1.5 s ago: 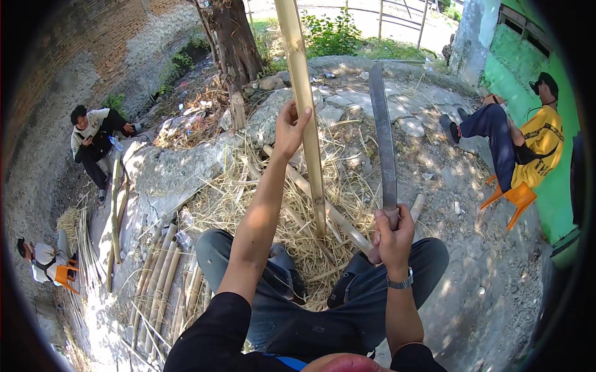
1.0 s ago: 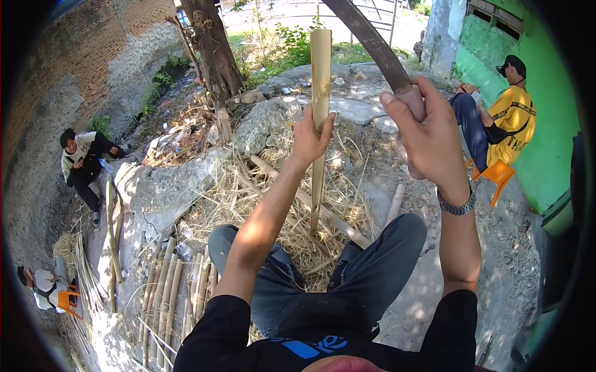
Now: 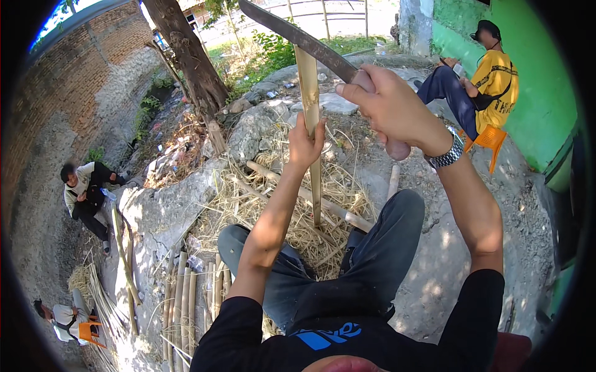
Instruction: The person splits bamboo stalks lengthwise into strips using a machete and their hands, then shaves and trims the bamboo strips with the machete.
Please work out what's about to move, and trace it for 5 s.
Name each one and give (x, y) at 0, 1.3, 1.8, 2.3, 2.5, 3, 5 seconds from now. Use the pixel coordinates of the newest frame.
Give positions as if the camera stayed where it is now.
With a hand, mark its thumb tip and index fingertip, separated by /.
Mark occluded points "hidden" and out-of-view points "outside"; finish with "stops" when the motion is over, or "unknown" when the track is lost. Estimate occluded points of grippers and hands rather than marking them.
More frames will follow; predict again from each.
machete with brown handle: (321, 53) (334, 43) (325, 29) (386, 28) (408, 30) (363, 56) (379, 62)
long split bamboo strip: (312, 121) (311, 122) (317, 124) (303, 127) (313, 120) (318, 118) (347, 98)
left hand: (323, 118)/(314, 114) (323, 122)/(315, 117) (328, 131)/(317, 126) (324, 128)/(314, 123) (323, 120)/(314, 117) (329, 120)/(318, 115) (328, 152)/(305, 136)
right hand: (342, 85)/(366, 90) (354, 56)/(379, 68) (367, 18)/(394, 11) outside (392, 29)/(397, 42) (384, 80)/(369, 47) (380, 67)/(377, 43)

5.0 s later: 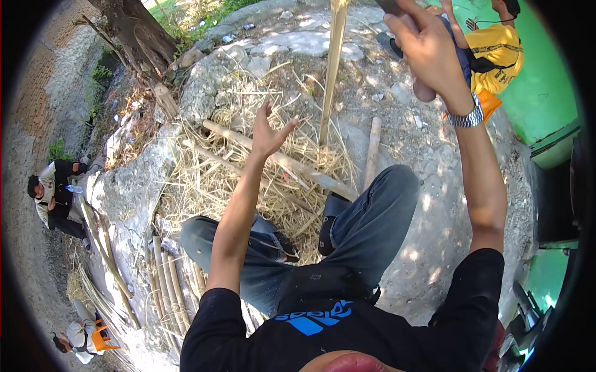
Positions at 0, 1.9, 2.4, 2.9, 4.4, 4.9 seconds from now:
machete with brown handle: (391, 7) hidden (482, 89) hidden (404, 94) (415, 96)
long split bamboo strip: (333, 56) hidden (416, 89) (368, 91) (391, 72) (393, 71)
left hand: (300, 117)/(270, 95) (250, 124)/(234, 106) (267, 131)/(251, 106) (256, 133)/(240, 110) outside (163, 6)/outside

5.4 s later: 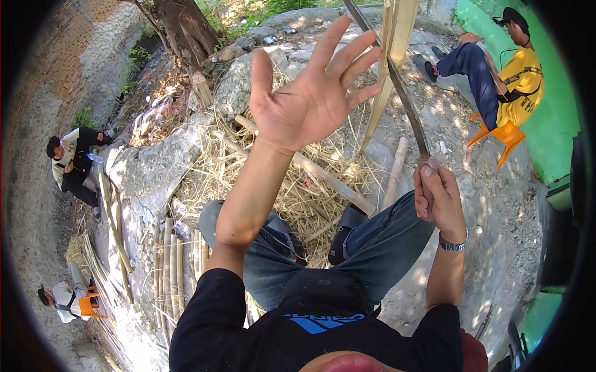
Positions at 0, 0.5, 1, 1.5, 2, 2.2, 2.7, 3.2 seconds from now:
machete with brown handle: (405, 100) (417, 94) (422, 104) (441, 107) (404, 111) (372, 123) (351, 130) (333, 133)
long split bamboo strip: (388, 70) (398, 80) (398, 82) (388, 109) (361, 111) (334, 125) (332, 120) (323, 117)
left hand: (244, 50)/(342, 17) (312, 89)/(335, 33) (237, 125)/(315, 78) (278, 185)/(332, 179) (287, 182)/(349, 181) (292, 170)/(361, 171) (292, 167)/(358, 166) (287, 165)/(350, 171)
right hand: (425, 162)/(419, 182) (433, 160)/(423, 181) (436, 163)/(425, 181) (444, 139)/(424, 153) (364, 169)/(390, 162) (336, 197)/(362, 178) (327, 192)/(344, 179) (326, 207)/(339, 177)

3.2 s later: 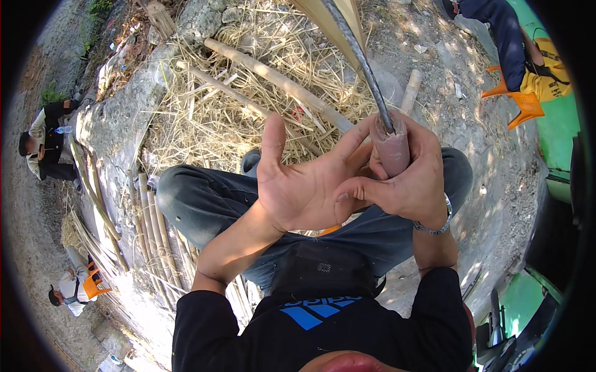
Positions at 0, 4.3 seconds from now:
machete with brown handle: (359, 54) (435, 53)
long split bamboo strip: (340, 23) (438, 21)
right hand: (342, 187)/(363, 130) (445, 71)/(446, 99)

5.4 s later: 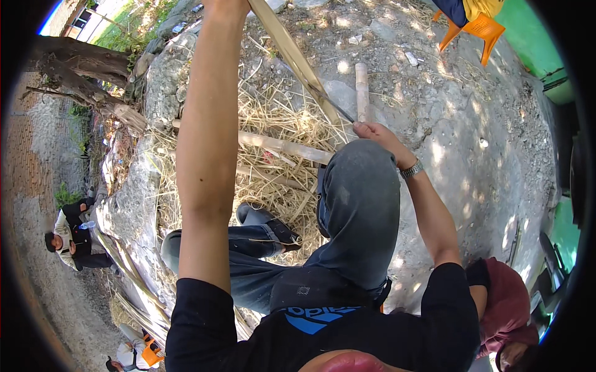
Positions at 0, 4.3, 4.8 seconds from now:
machete with brown handle: (339, 110) (351, 81) (341, 92)
long split bamboo strip: (289, 48) (327, 35) (316, 37)
right hand: (357, 122)/(361, 137) (356, 90)/(365, 106) (352, 115)/(359, 128)

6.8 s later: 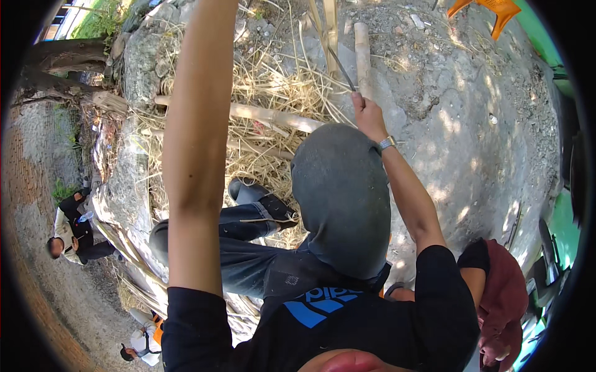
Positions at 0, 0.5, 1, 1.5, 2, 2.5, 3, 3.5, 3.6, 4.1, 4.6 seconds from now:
machete with brown handle: (342, 69) (331, 85) (347, 71) (354, 116) (332, 39) (332, 22) (331, 1) (189, 131) (223, 120) (266, 109) (277, 42)
long split bamboo strip: (328, 23) (300, 16) (318, 24) (279, 18) (136, 129) (122, 193) (74, 203) (130, 211) stops
long split bamboo strip: hidden hidden hidden (320, 25) (322, 20) (318, 1) (255, 38) (131, 180) (135, 191) (155, 227) (155, 227)
thick pale bamboo length: (247, 112) (247, 112) (247, 112) (247, 112) (247, 112) (247, 112) (247, 112) (247, 112) (247, 112) (247, 112) (257, 89)
left hand: outside outside outside outside (66, 143)/(72, 124) (79, 191)/(82, 187) (81, 191)/(72, 211) (160, 147)/(159, 142) (158, 173)/(158, 173) (248, 137)/(220, 123) (280, 93)/(280, 73)
right hand: (352, 87)/(353, 98) (341, 106)/(345, 118) (355, 100)/(359, 110) (363, 130)/(370, 144) (327, 59)/(340, 55) (336, 58)/(342, 56) (324, 81)/(330, 75) (252, 152)/(245, 133) (276, 147)/(270, 127) (315, 115)/(315, 110) (335, 81)/(335, 71)

